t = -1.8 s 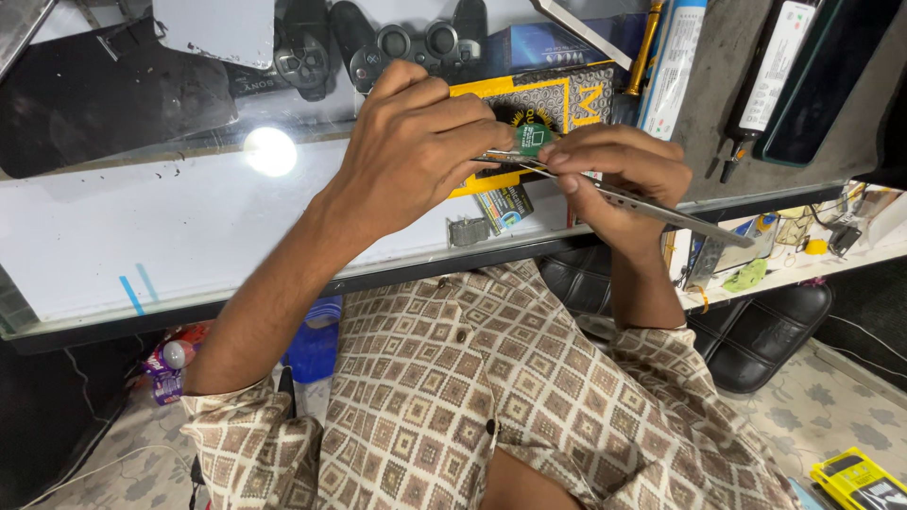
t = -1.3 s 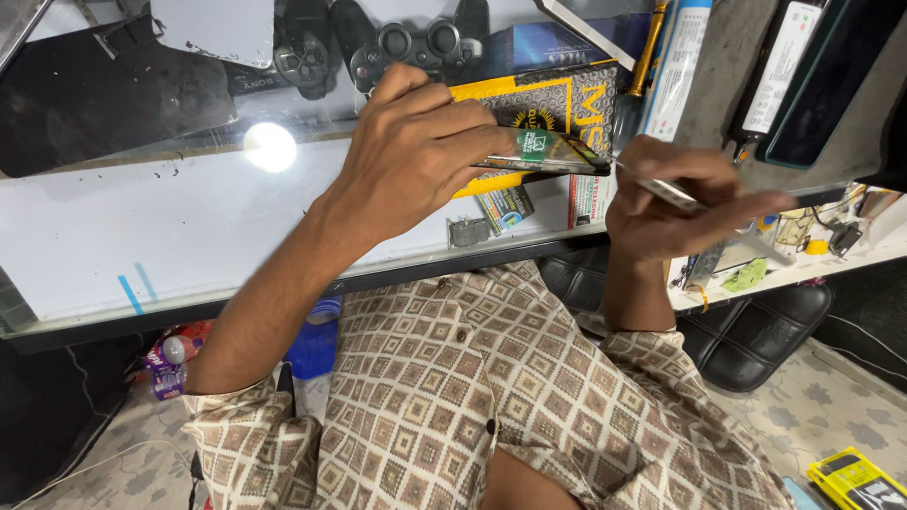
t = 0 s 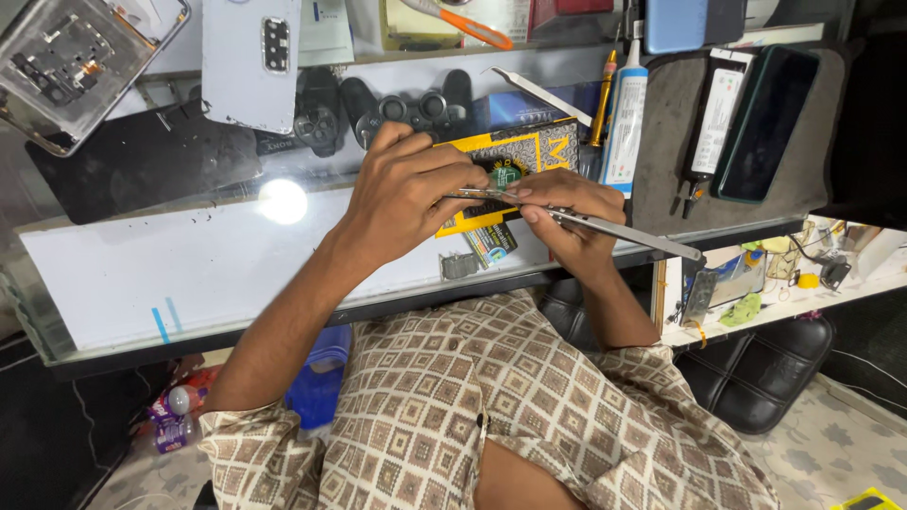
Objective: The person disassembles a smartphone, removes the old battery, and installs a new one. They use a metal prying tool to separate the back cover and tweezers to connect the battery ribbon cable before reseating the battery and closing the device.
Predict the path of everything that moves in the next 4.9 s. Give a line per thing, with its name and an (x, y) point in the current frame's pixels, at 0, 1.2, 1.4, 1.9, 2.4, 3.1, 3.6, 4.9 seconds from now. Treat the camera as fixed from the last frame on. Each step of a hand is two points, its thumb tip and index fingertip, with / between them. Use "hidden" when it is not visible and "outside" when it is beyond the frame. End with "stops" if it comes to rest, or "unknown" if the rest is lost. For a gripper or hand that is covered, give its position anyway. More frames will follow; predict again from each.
opened Vivo smartphone: (485, 190) (476, 188) (471, 189) (474, 191) (476, 192) (482, 202) (485, 239) (469, 199)
perforated metal tweezers: (609, 227) (605, 226) (603, 227) (603, 231) (608, 235) (659, 160) (644, 193) (644, 193)
left hand: (475, 203)/(478, 185) (479, 202)/(468, 175) (482, 202)/(463, 169) (479, 201)/(462, 186) (481, 202)/(463, 189) (462, 211)/(462, 222) (466, 299)/(463, 277) (455, 237)/(455, 211)
right hand: (521, 206)/(526, 195) (514, 203)/(524, 197) (515, 203)/(526, 198) (512, 204)/(525, 200) (513, 204)/(525, 200) (636, 183)/(663, 198) (530, 228)/(498, 189) (488, 218)/(489, 200)

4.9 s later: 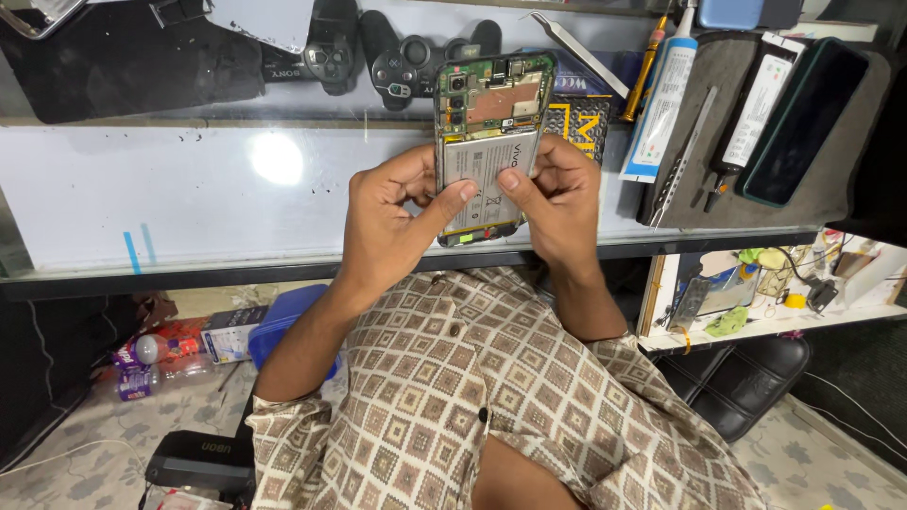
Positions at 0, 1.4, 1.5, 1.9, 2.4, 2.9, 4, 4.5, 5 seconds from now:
opened Vivo smartphone: (489, 149) (523, 131) (522, 129) (508, 140) (481, 148) (466, 158) (464, 191) (489, 186) (489, 177)
black motherboard cover: hidden hidden hidden hidden (388, 83) (465, 102) (463, 136) (493, 133) (499, 119)
small green sticker: (465, 238) (485, 227) (485, 226) (473, 233) (459, 241) (455, 251) (457, 277) (469, 274) (459, 266)
right hand: (504, 175)/(508, 156) (520, 169)/(530, 126) (518, 167)/(528, 127) (504, 175)/(512, 136) (481, 184)/(485, 142) (472, 196)/(474, 150) (512, 156)/(473, 155) (529, 138)/(496, 146) (537, 131)/(499, 128)

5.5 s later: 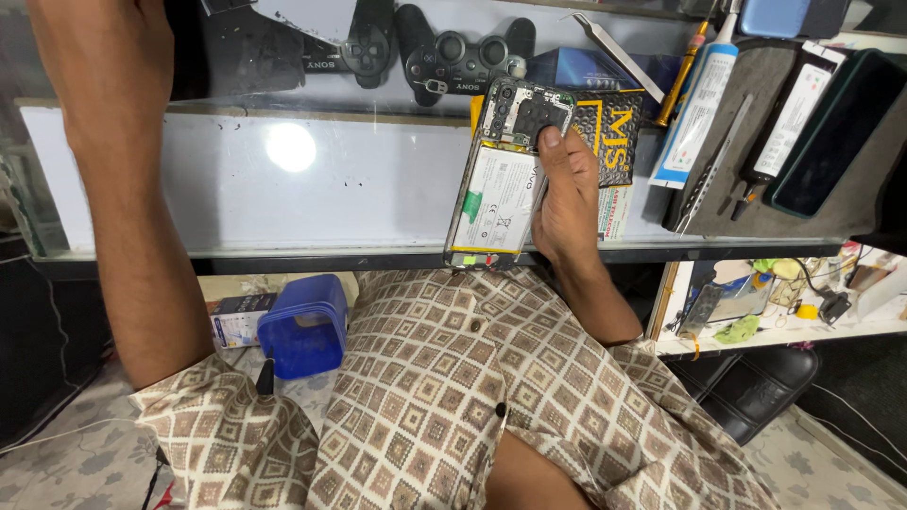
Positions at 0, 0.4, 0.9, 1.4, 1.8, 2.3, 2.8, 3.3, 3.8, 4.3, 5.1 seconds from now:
opened Vivo smartphone: (509, 173) (505, 153) (498, 144) (484, 154) (478, 160) (477, 162) (474, 165) (482, 161) (481, 161) (486, 170) (489, 165)
black motherboard cover: (527, 115) (538, 93) (536, 87) (517, 96) (514, 107) (512, 113) (510, 115) (520, 113) (517, 112) (526, 121) (528, 123)
phone housing frame with metal plate: hidden hidden (337, 141) (477, 157) (478, 161) (477, 162) (475, 165) (482, 161) (481, 160) (486, 167) (489, 161)
small green sticker: (469, 261) (451, 240) (439, 228) (428, 233) (418, 236) (408, 236) hidden hidden hidden hidden hidden
left hand: outside/(136, 12) outside/(100, 16) (266, 163)/(266, 145) (414, 164)/(426, 150) (417, 162)/(425, 148) (411, 162)/(415, 145) (414, 174)/(404, 148) (472, 246)/(402, 170) (471, 246)/(400, 172) (469, 249)/(406, 177) (468, 191)/(420, 111)
right hand: (555, 132)/(527, 124) (533, 147)/(527, 119) (508, 165)/(522, 119) (504, 184)/(517, 126) (499, 189)/(512, 130) (527, 177)/(513, 145) (476, 205)/(492, 142) (480, 199)/(504, 136) (479, 198)/(501, 138) (545, 148)/(522, 126) (543, 144)/(525, 125)

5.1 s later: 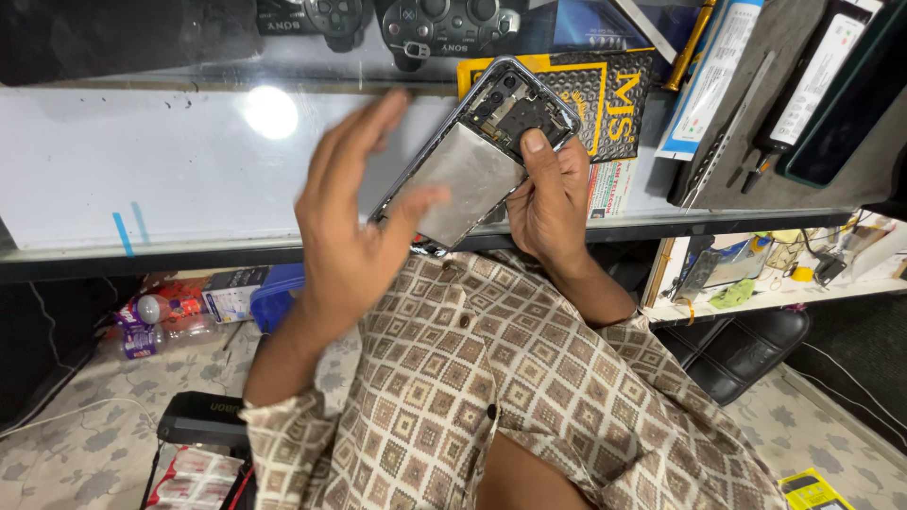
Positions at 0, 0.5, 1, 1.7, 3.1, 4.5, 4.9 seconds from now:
opened Vivo smartphone: (478, 159) (476, 161) (480, 151) (488, 158) (471, 152) (552, 113) (543, 117)
black motherboard cover: (520, 111) (510, 112) (501, 93) (500, 93) (486, 88) (659, 77) (653, 93)
phone housing frame with metal plate: (478, 159) (473, 164) (478, 154) (487, 161) (468, 155) (548, 114) (539, 120)
small green sticker: hidden (412, 236) (434, 230) (457, 230) (426, 222) (434, 145) (419, 143)
left hand: (455, 197)/(396, 109) (480, 71)/(477, 40) (460, 58)/(458, 24) (453, 72)/(451, 37) (441, 45)/(400, 12) (423, 148)/(398, 102) (418, 164)/(411, 129)
right hand: (537, 135)/(517, 112) (531, 132)/(507, 100) (535, 101)/(511, 103) (552, 65)/(517, 87) (510, 93)/(495, 68) (598, 112)/(607, 83) (584, 131)/(589, 95)

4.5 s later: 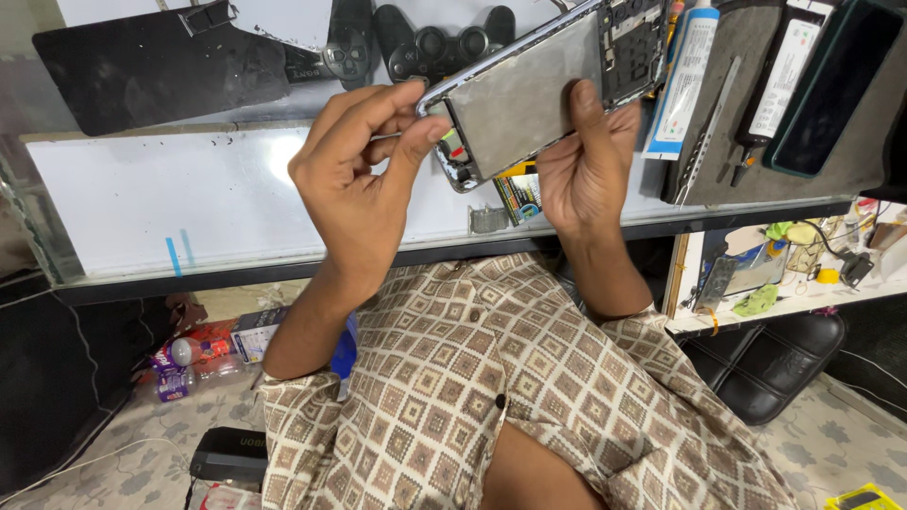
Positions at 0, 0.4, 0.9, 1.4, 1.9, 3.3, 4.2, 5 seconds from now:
opened Vivo smartphone: (546, 88) (538, 92) (541, 99) (568, 92) (608, 72) (548, 160) (468, 158) (534, 136)
black motherboard cover: (633, 45) (631, 60) (633, 77) (662, 84) (695, 66) hidden hidden hidden
phone housing frame with metal plate: (543, 89) (535, 95) (537, 102) (566, 93) (604, 73) (548, 163) (467, 161) (534, 136)
small green sticker: (448, 135) (434, 134) (421, 127) (408, 120) (394, 113) stops
left hand: (437, 123)/(414, 84) (433, 141)/(425, 102) (403, 140)/(411, 108) (436, 153)/(430, 149) (400, 160)/(375, 141) (411, 139)/(395, 121) (376, 183)/(347, 185) (466, 127)/(461, 111)
right hand: (588, 88)/(595, 64) (578, 106)/(580, 75) (578, 122)/(597, 85) (592, 120)/(626, 77) (631, 95)/(646, 77) (532, 180)/(567, 146) (570, 170)/(557, 117) (567, 147)/(583, 123)

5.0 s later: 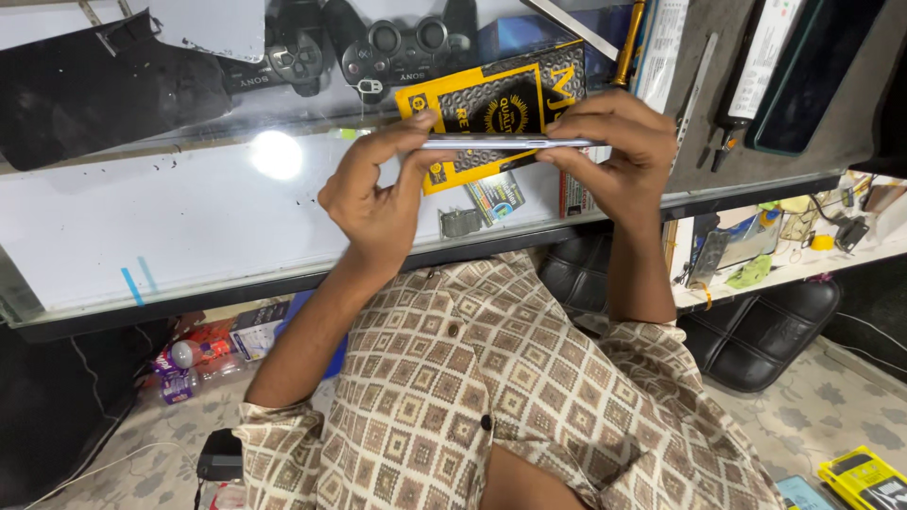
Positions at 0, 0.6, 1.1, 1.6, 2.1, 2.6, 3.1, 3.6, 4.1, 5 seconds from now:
opened Vivo smartphone: (503, 143) (479, 155) (471, 161) (469, 159) (468, 155) (494, 165) (495, 167) (499, 172) (500, 171) (452, 121)
phone housing frame with metal plate: (503, 143) (479, 157) (471, 169) (469, 167) (468, 162) (494, 174) (495, 174) (499, 179) (499, 179) (455, 125)
left hand: (430, 139)/(421, 125) (412, 151)/(399, 138) (416, 165)/(404, 154) (416, 165)/(407, 151) (396, 150)/(402, 145) (477, 199)/(468, 152) (481, 186)/(477, 168) (493, 194)/(489, 161) (481, 195)/(479, 164) (468, 175)/(445, 137)
right hand: (540, 150)/(556, 125) (518, 170)/(527, 135) (510, 180)/(522, 152) (514, 176)/(526, 156) (513, 174)/(524, 152) (511, 185)/(524, 163) (508, 186)/(521, 172) (509, 192)/(520, 171) (514, 196)/(525, 174) (494, 206)/(514, 156)

